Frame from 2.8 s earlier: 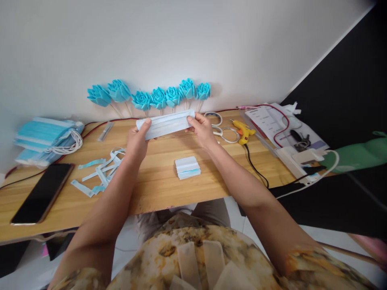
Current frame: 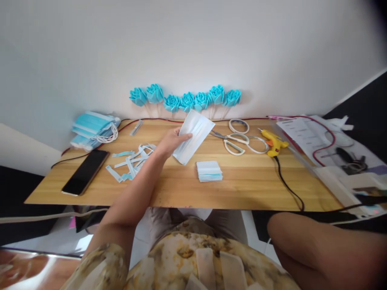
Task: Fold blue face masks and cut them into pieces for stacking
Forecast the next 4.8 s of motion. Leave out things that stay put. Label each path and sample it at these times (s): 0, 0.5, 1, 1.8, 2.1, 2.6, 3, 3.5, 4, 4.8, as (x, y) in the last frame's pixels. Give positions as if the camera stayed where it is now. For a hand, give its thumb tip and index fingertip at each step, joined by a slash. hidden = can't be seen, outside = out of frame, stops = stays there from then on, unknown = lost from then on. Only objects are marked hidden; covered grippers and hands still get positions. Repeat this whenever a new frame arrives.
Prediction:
light blue and white face mask: (193, 136) (196, 138) (194, 138) (195, 129) (196, 147) (189, 136) (182, 128) (181, 134) (181, 138) (181, 139)
white-handled scissors: (230, 140) (230, 140) (230, 140) (230, 140) (230, 140) (229, 141) (237, 125) (216, 142) (212, 143) (212, 144)
left hand: (197, 136)/(192, 133) (197, 137)/(193, 134) (198, 136)/(193, 133) (169, 111)/(194, 118) (197, 138)/(201, 140) (196, 133)/(192, 131) (189, 125)/(181, 125) (188, 131)/(181, 130) (186, 135)/(183, 136) (186, 136)/(182, 136)

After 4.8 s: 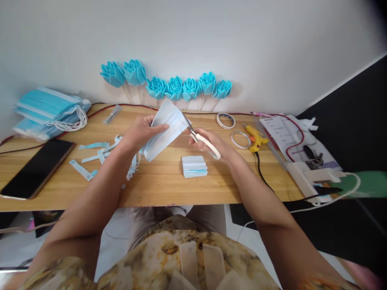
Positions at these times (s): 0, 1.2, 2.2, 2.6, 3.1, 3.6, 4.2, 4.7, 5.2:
light blue and white face mask: (165, 130) (164, 132) (166, 135) (166, 135) (169, 140) (168, 139) (167, 140) (166, 139) (168, 144)
white-handled scissors: (199, 137) (197, 139) (197, 140) (196, 139) (196, 141) (195, 142) (195, 142) stops
left hand: (170, 126)/(166, 127) (168, 122)/(164, 129) (173, 129)/(165, 133) (174, 127)/(166, 132) (180, 133)/(169, 137) (178, 128)/(171, 135) (177, 129)/(172, 136) (174, 124)/(173, 128) (178, 130)/(174, 134)
right hand: (192, 145)/(186, 135) (191, 145)/(186, 136) (194, 146)/(186, 141) (192, 145)/(187, 141) (192, 146)/(192, 146) (192, 147)/(191, 144) (191, 148)/(187, 142) (190, 149)/(193, 146) (189, 150)/(192, 149)

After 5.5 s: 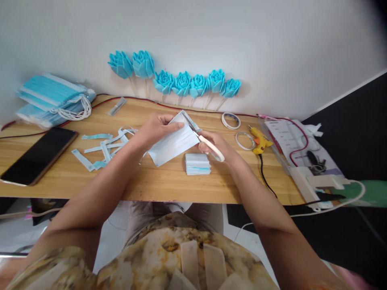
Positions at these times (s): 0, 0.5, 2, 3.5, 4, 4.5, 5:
light blue and white face mask: (174, 140) (174, 140) (172, 144) hidden (172, 107) (144, 93) (163, 98)
white-handled scissors: (202, 139) (202, 139) (200, 139) (218, 130) (209, 133) (216, 136) (217, 138)
right hand: (194, 145)/(197, 145) (193, 146)/(201, 147) (194, 149)/(199, 147) (213, 118)/(204, 132) (205, 133)/(191, 132) (214, 141)/(210, 129) (213, 127)/(214, 127)

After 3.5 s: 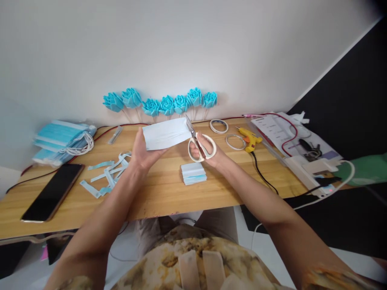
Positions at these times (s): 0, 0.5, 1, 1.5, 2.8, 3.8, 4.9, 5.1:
light blue and white face mask: hidden (160, 128) (134, 122) (150, 123) (168, 138) (166, 140) (175, 148) (176, 151)
white-handled scissors: (198, 141) (189, 145) (205, 143) (205, 145) (216, 145) stops
right hand: (195, 130)/(192, 143) (189, 145)/(180, 146) (205, 148)/(200, 138) (200, 136)/(202, 136) (181, 135)/(180, 133) (184, 142)/(177, 123) (183, 131)/(184, 135) (183, 132)/(182, 134)

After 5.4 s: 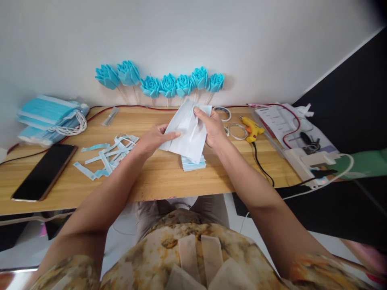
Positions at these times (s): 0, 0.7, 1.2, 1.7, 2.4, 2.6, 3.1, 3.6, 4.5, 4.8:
light blue and white face mask: (187, 131) (189, 128) (175, 118) (176, 118) (177, 126) (180, 135) (194, 136) (188, 139) (191, 126) (184, 135)
left hand: (182, 133)/(180, 133) (180, 134)/(182, 134) (172, 118)/(171, 124) (163, 112)/(163, 126) (163, 110)/(163, 122) (174, 117)/(172, 128) (183, 145)/(179, 146) (187, 139)/(182, 138) (185, 147)/(180, 144) (182, 134)/(182, 131)
right hand: (193, 106)/(192, 112) (197, 103)/(194, 109) (185, 114)/(184, 123) (192, 109)/(199, 126) (190, 116)/(191, 97) (183, 120)/(184, 108) (199, 104)/(205, 117) (191, 110)/(195, 119) (202, 99)/(200, 108) (188, 109)/(188, 116)

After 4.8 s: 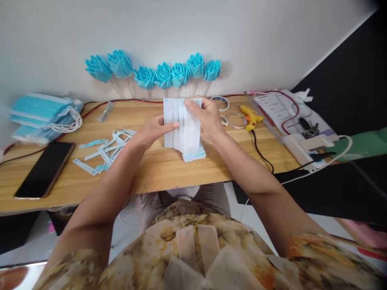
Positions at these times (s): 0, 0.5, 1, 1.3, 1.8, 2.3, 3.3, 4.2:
light blue and white face mask: (182, 125) (156, 105) (159, 105) (163, 105) (172, 117) (177, 130) (186, 133) (163, 109)
left hand: (180, 124)/(180, 122) (154, 98)/(157, 101) (171, 111)/(165, 108) (173, 113)/(167, 109) (151, 98)/(154, 115) (170, 107)/(166, 122) (187, 133)/(182, 133) (170, 109)/(166, 109)
right hand: (185, 98)/(185, 106) (171, 117)/(177, 120) (177, 108)/(189, 121) (179, 106)/(188, 120) (189, 99)/(199, 117) (179, 111)/(180, 104) (185, 100)/(190, 110) (176, 114)/(181, 120)

